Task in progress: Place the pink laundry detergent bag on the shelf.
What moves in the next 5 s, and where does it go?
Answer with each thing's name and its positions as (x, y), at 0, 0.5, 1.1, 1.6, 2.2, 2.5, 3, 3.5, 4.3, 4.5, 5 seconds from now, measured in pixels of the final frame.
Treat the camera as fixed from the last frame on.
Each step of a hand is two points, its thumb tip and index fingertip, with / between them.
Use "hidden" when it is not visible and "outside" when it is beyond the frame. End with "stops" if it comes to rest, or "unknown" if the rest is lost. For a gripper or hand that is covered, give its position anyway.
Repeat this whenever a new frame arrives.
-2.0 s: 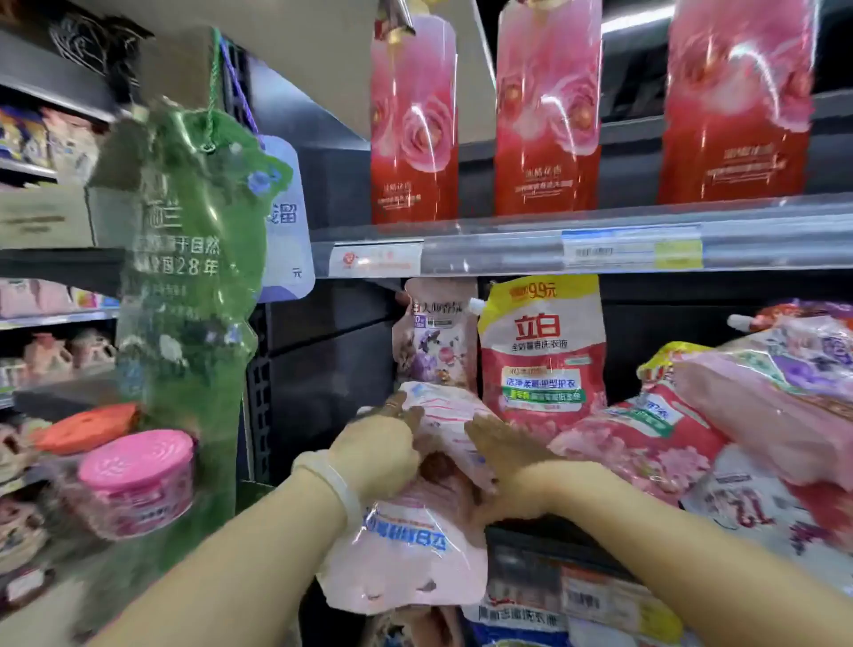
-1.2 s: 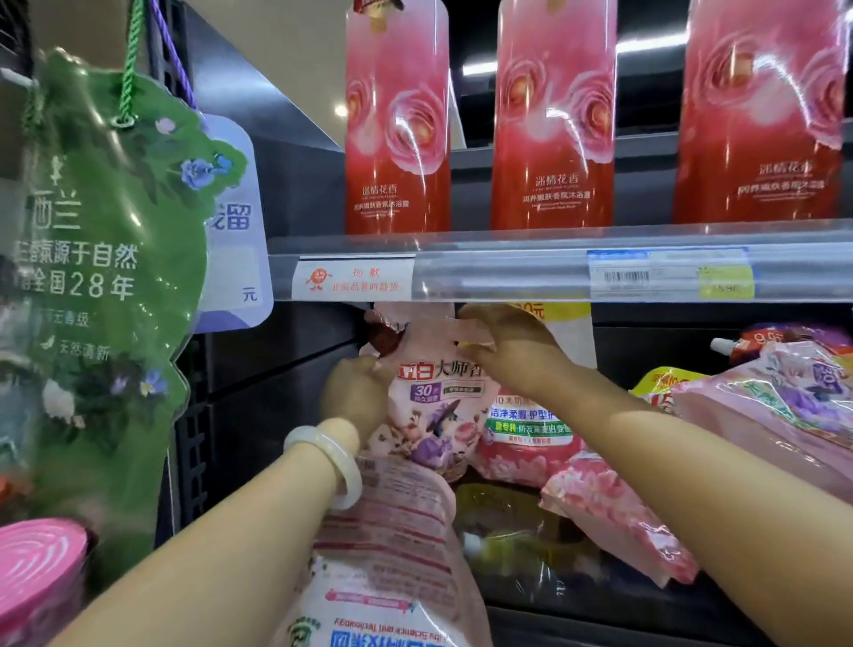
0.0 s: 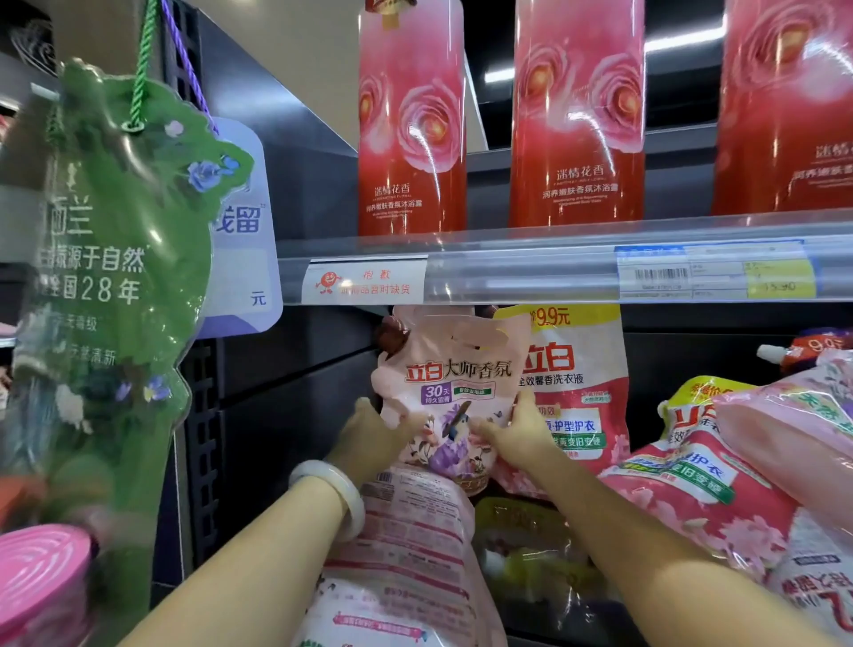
pink floral detergent pouch: (448, 400) (438, 395) (430, 385) (413, 403) stops
pink floral detergent pouch: (404, 567) (404, 567) (404, 567) (393, 628) (390, 622) (377, 510) (429, 429) (437, 431) (412, 413) stops
left hand: (427, 410)/(394, 412) (445, 438)/(396, 405) (432, 447)/(392, 372) (418, 484)/(397, 485) (411, 564)/(380, 495) (357, 398)/(389, 464) (420, 426)/(385, 404) (454, 479)/(383, 425) (436, 506)/(389, 394) (444, 507)/(387, 392) (602, 554)/(537, 410)
right hand: (473, 420)/(498, 401) (439, 412)/(475, 397) (434, 475)/(458, 396) (480, 598)/(428, 520) outside/(404, 566) (430, 479)/(405, 474) (445, 398)/(464, 389) (450, 486)/(461, 463) (427, 485)/(455, 450) (422, 488)/(455, 451) (545, 489)/(548, 438)

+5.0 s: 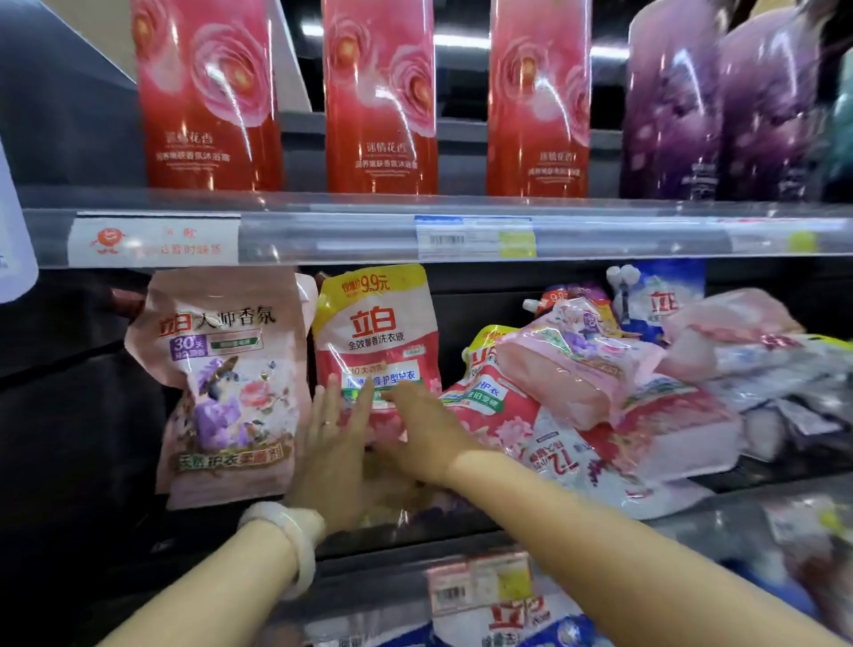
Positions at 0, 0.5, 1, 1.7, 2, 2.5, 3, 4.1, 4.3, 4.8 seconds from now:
pink floral detergent pouch: (576, 363) (584, 359) (589, 362) (538, 395) (533, 392) (471, 383) (248, 416) (226, 406) (230, 403) (216, 401)
left hand: (422, 471)/(367, 365) (579, 370)/(513, 312) (598, 347)/(539, 336) (541, 384)/(465, 370) (544, 404)/(524, 374) (481, 389)/(405, 326) (273, 450)/(189, 398) (272, 513)/(174, 393) (271, 529)/(178, 409) (325, 470)/(263, 379)
right hand: (376, 430)/(378, 388) (602, 368)/(630, 348) (601, 357)/(601, 348) (551, 395)/(537, 382) (539, 402)/(541, 370) (464, 396)/(492, 312) (260, 431)/(305, 332) (250, 500)/(284, 428) (270, 482)/(300, 439) (313, 470)/(295, 401)

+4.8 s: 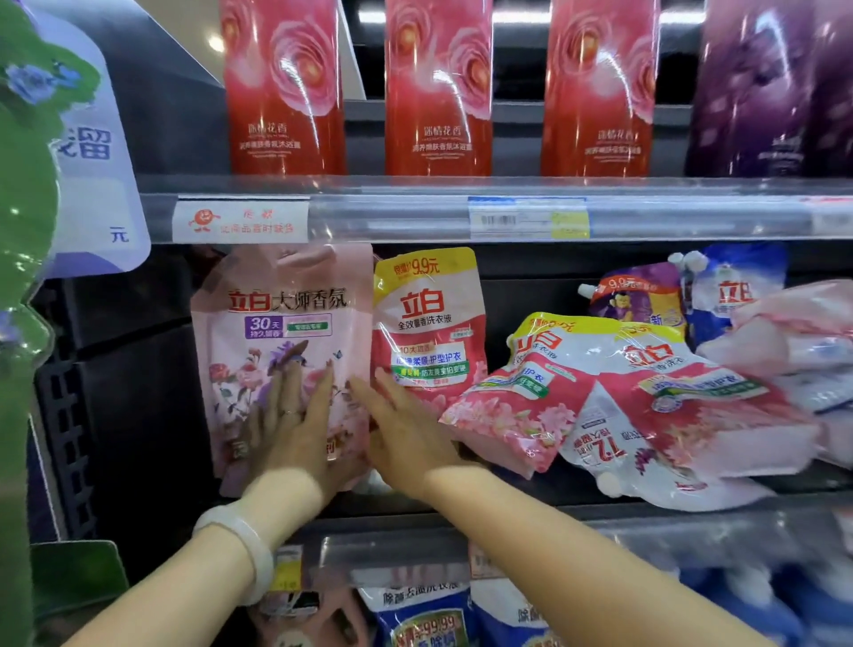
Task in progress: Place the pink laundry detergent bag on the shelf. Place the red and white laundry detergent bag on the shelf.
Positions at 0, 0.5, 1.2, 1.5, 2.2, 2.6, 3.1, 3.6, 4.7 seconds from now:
pink floral detergent pouch: (284, 367) (256, 376) stops
pink floral detergent pouch: (800, 310) (800, 310) (800, 310) (800, 310) (803, 316) (814, 317) (846, 336) (830, 335) (818, 348)
left hand: (375, 436)/(322, 351) (555, 432)/(538, 348) (851, 365)/(807, 297) outside/(826, 296) (842, 361)/(779, 346) outside/(833, 283) outside/(850, 327) outside outside/(772, 296)
right hand: (364, 436)/(350, 372) (573, 409)/(558, 354) outside outside outside outside outside outside outside

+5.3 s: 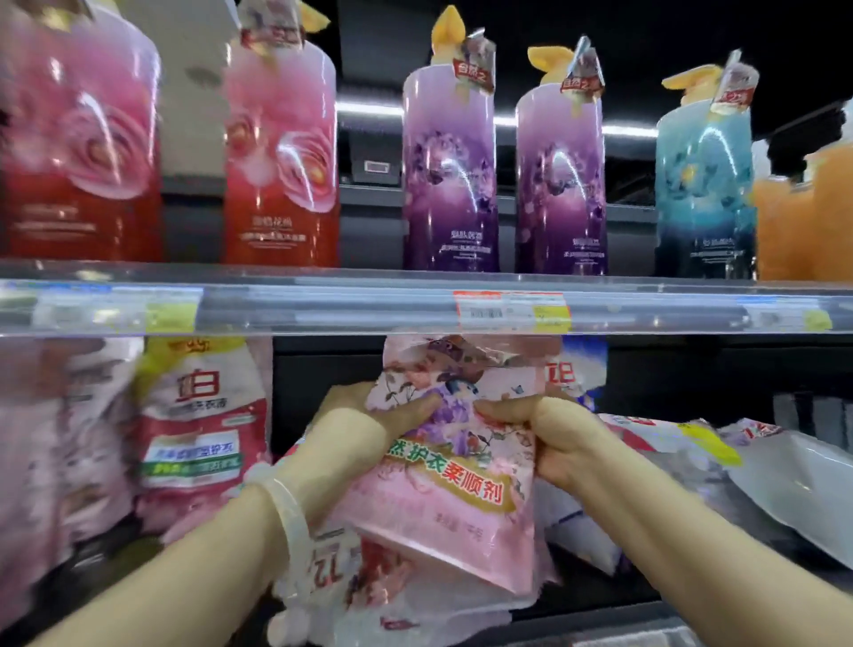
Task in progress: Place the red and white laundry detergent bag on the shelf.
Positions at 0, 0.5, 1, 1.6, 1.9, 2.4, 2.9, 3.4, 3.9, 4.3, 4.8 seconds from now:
pink floral detergent pouch: (453, 454) (138, 496) outside outside outside outside outside outside outside stops
red and white detergent pouch: (309, 467) (309, 467) (309, 467) (309, 467) (309, 467) (309, 467) (309, 467) (309, 467) (305, 488) (301, 490) (230, 493)
left hand: (440, 401)/(425, 410) (27, 494)/(21, 491) outside outside outside outside outside outside (226, 486)/(221, 514) (240, 496)/(220, 510) (160, 504)/(180, 486)
right hand: (470, 425)/(466, 406) (109, 473)/(142, 424) outside/(27, 415) outside outside outside outside outside (279, 467)/(353, 443) (275, 453)/(292, 462) (219, 451)/(220, 423)

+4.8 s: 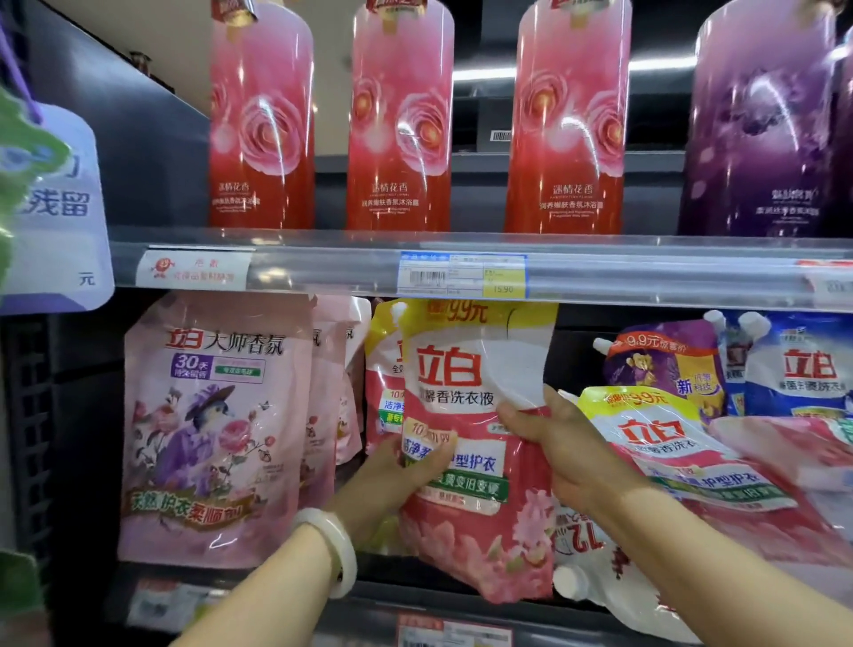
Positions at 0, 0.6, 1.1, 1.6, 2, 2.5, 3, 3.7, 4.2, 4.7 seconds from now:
red and white detergent pouch: (476, 447) (419, 423) (423, 416) (427, 408) (423, 403) (415, 398) (415, 398) (415, 398) hidden hidden
red and white detergent pouch: (693, 478) (693, 478) (693, 478) (693, 478) (693, 478) (680, 496) (695, 493) (502, 429) (440, 430) (442, 428)
left hand: (464, 448)/(449, 434) (459, 500)/(356, 412) (415, 484)/(373, 403) (421, 475)/(376, 406) (426, 471)/(371, 401) (550, 443)/(509, 406) (635, 448)/(619, 451) (441, 374)/(452, 370) (481, 554)/(375, 435) (477, 535)/(363, 430)
right hand: (492, 409)/(489, 383) (450, 422)/(474, 405) (451, 319)/(470, 334) (434, 449)/(451, 429) (427, 444)/(457, 434) (572, 431)/(589, 412) (684, 486)/(696, 484) (550, 382)/(543, 388) (501, 381)/(508, 372) (496, 377)/(515, 369)

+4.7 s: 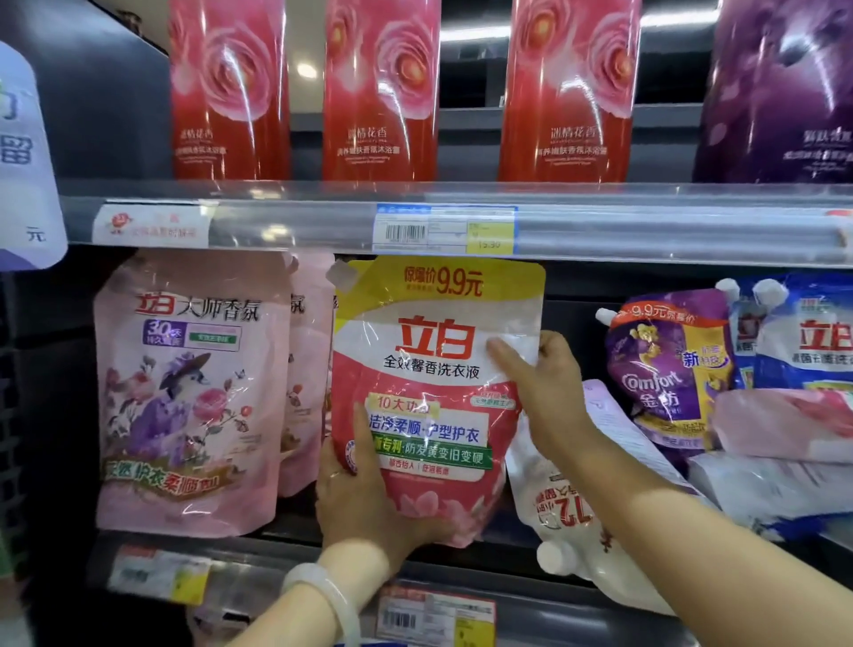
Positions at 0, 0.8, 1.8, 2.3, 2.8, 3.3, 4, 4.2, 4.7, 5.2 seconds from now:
red and white detergent pouch: (433, 400) (404, 390) (387, 388) (381, 387) (381, 387) (381, 387) hidden hidden hidden hidden
red and white detergent pouch: (789, 424) (789, 424) outside outside outside outside (410, 409) (409, 413) (407, 402) (442, 408)
left hand: (463, 508)/(343, 400) (430, 499)/(340, 388) outside outside outside/(817, 437) (776, 392)/(694, 343) (385, 359)/(335, 310) (364, 366)/(309, 328) (466, 507)/(366, 382) (512, 520)/(466, 405)
right hand: (487, 346)/(508, 339) (443, 441)/(465, 401) outside outside outside (851, 363)/(757, 381) (441, 382)/(433, 378) (455, 356)/(447, 327) (465, 333)/(460, 320) (553, 424)/(552, 401)

